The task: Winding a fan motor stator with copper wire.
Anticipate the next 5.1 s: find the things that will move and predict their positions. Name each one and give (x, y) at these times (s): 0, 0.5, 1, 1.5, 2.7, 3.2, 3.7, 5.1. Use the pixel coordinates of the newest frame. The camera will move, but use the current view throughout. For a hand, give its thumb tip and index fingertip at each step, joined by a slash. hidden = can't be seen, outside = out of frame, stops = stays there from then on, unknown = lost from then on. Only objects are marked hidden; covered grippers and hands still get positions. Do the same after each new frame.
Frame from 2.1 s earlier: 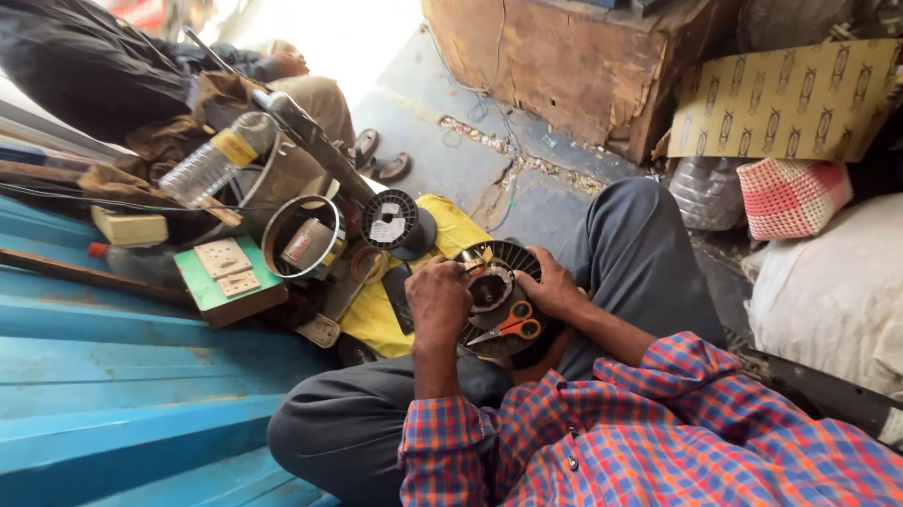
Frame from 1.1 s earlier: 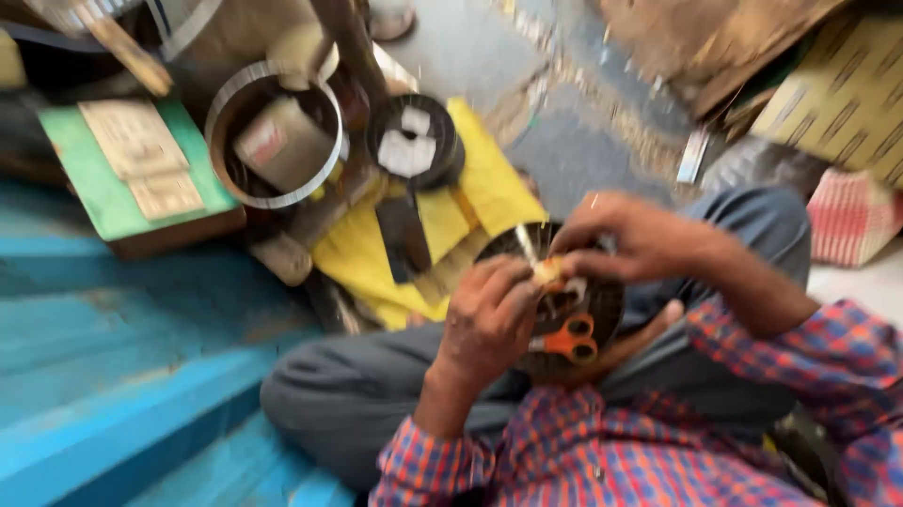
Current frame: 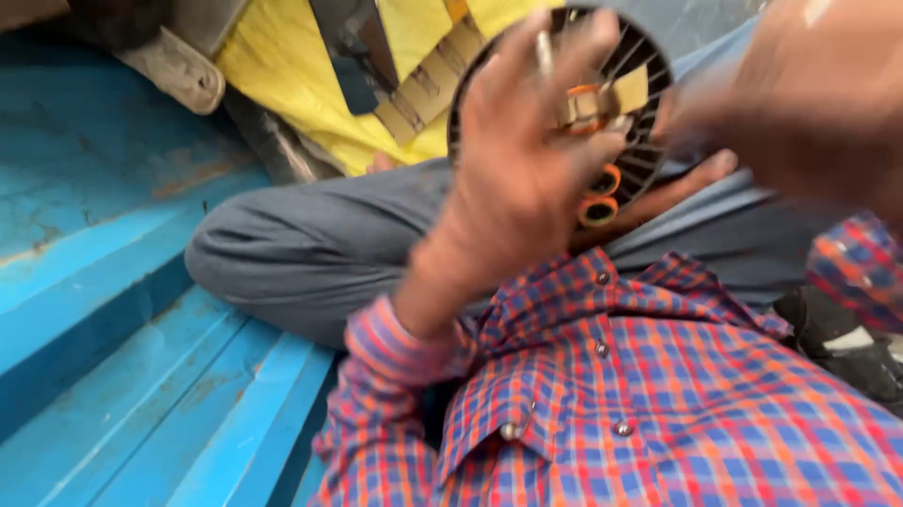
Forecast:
fan motor stator with shaft: (590, 113) (569, 123) (573, 125) (565, 116) (583, 117) (555, 129) (555, 122) (565, 115)
left hand: (598, 148)/(606, 120) (549, 78)/(552, 60) (564, 28)/(547, 12) (540, 58)/(534, 40) (569, 170)/(569, 148) (532, 83)/(538, 63) (543, 36)/(522, 33) unknown
right hand: (654, 150)/(631, 131) (656, 198)/(632, 188) (631, 98)/(633, 87) (595, 6)/outside (641, 76)/(636, 61) (624, 200)/(594, 182) (614, 101)/(595, 80) unknown

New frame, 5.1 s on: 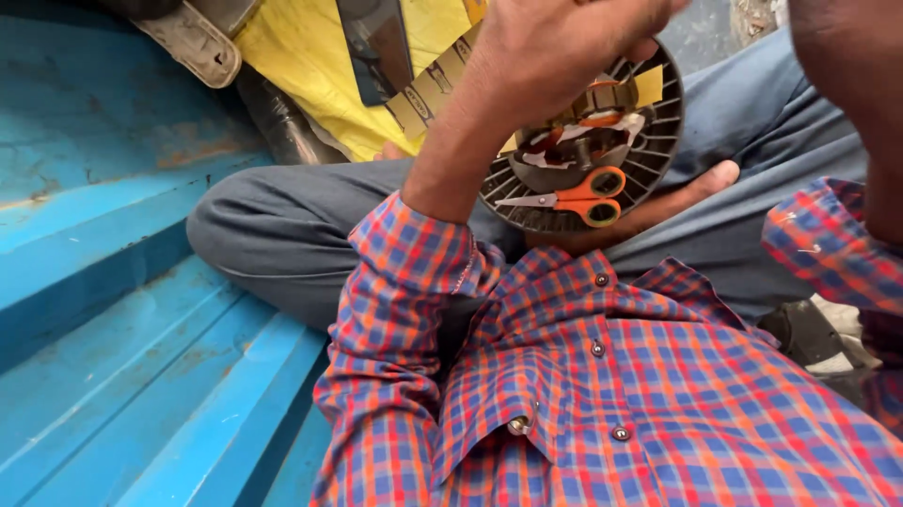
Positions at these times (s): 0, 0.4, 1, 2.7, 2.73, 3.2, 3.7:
fan motor stator with shaft: (581, 124) (581, 124) (599, 112) (563, 118) (563, 121) (576, 126) (609, 106)
thin copper wire: hidden hidden hidden hidden hidden (568, 57) (612, 46)

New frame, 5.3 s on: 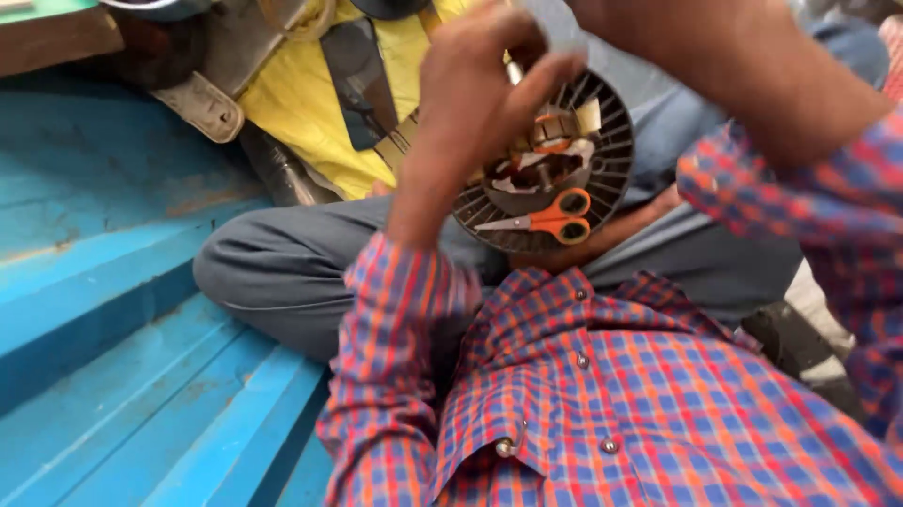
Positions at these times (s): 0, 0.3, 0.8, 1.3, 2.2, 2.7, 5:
fan motor stator with shaft: (543, 148) (558, 128) (519, 137) (562, 107) (532, 128) (532, 128) (542, 153)
black ribbed plastic spool: (550, 166) (550, 166) (550, 166) (550, 166) (521, 142) (526, 136) (552, 137)
left hand: (554, 71)/(532, 63) (539, 132)/(546, 113) (512, 76)/(501, 63) (556, 156)/(556, 130) (440, 110)/(433, 97) (456, 108)/(437, 89) (479, 130)/(465, 114)

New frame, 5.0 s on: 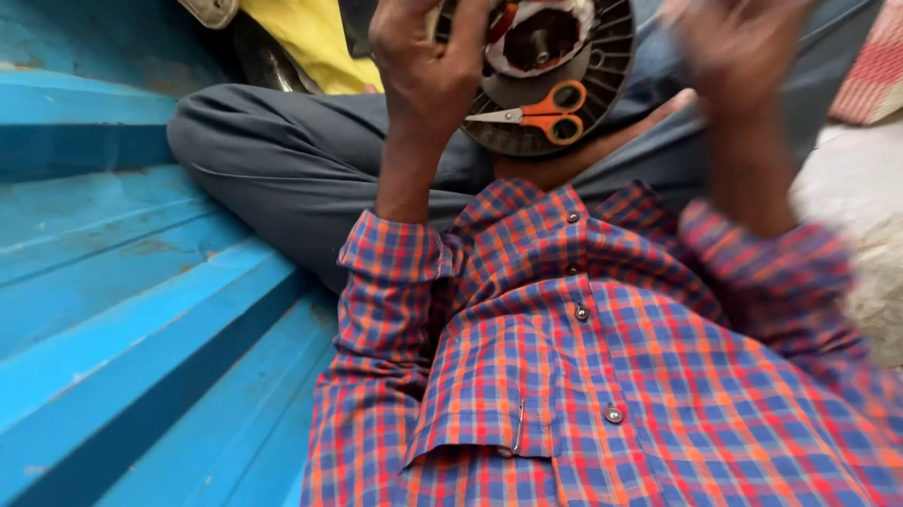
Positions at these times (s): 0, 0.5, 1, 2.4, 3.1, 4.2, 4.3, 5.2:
fan motor stator with shaft: (536, 31) outside outside outside outside outside (529, 11) (529, 11)

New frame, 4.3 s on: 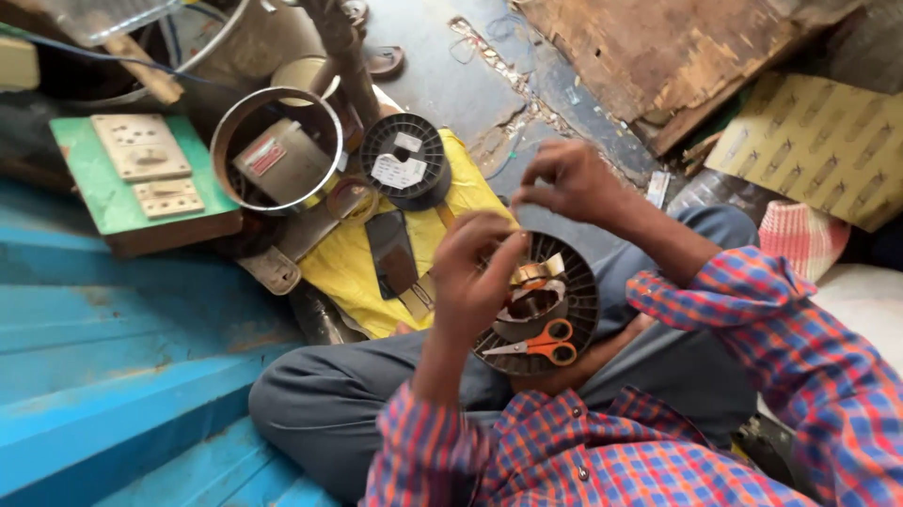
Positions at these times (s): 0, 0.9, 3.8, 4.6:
fan motor stator with shaft: (532, 292) (532, 292) (529, 285) (516, 275)
thin copper wire: (514, 214) (511, 245) hidden hidden
left hand: (524, 241)/(517, 237) (505, 270)/(496, 261) (514, 229)/(497, 225) (491, 259)/(495, 247)
right hand: (517, 200)/(529, 187) (510, 219)/(509, 214) (541, 265)/(536, 260) (586, 325)/(561, 321)

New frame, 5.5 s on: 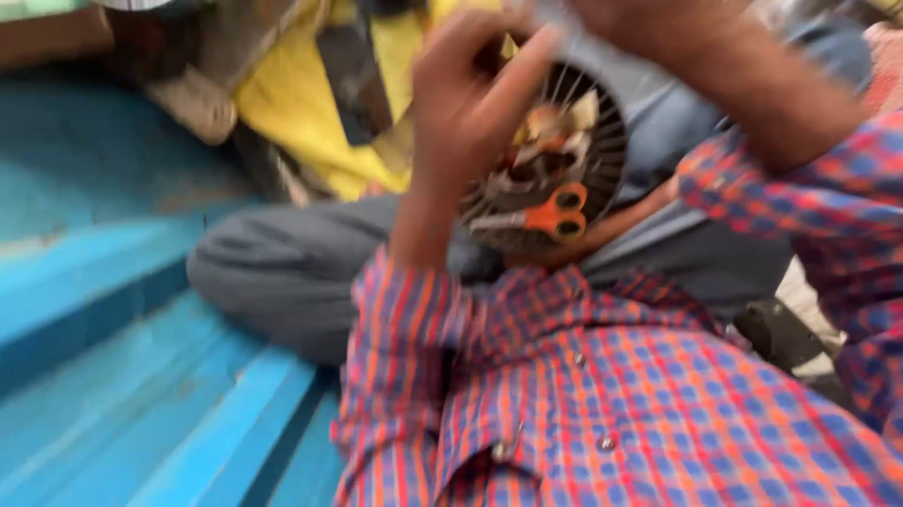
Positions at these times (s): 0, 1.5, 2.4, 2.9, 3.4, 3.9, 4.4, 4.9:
fan motor stator with shaft: (543, 144) (543, 144) (543, 144) (517, 148) (532, 161) (557, 135) (534, 146) (534, 146)
black ribbed plastic spool: (547, 161) (547, 161) (547, 161) (547, 161) (547, 161) (547, 161) (547, 161) (544, 135)
left hand: (546, 65)/(535, 57) (523, 86)/(510, 84) (521, 156)/(524, 126) (515, 104)/(506, 88) (529, 81)/(519, 78) (549, 181)/(550, 162) (348, 102)/(342, 88) (462, 140)/(452, 131)

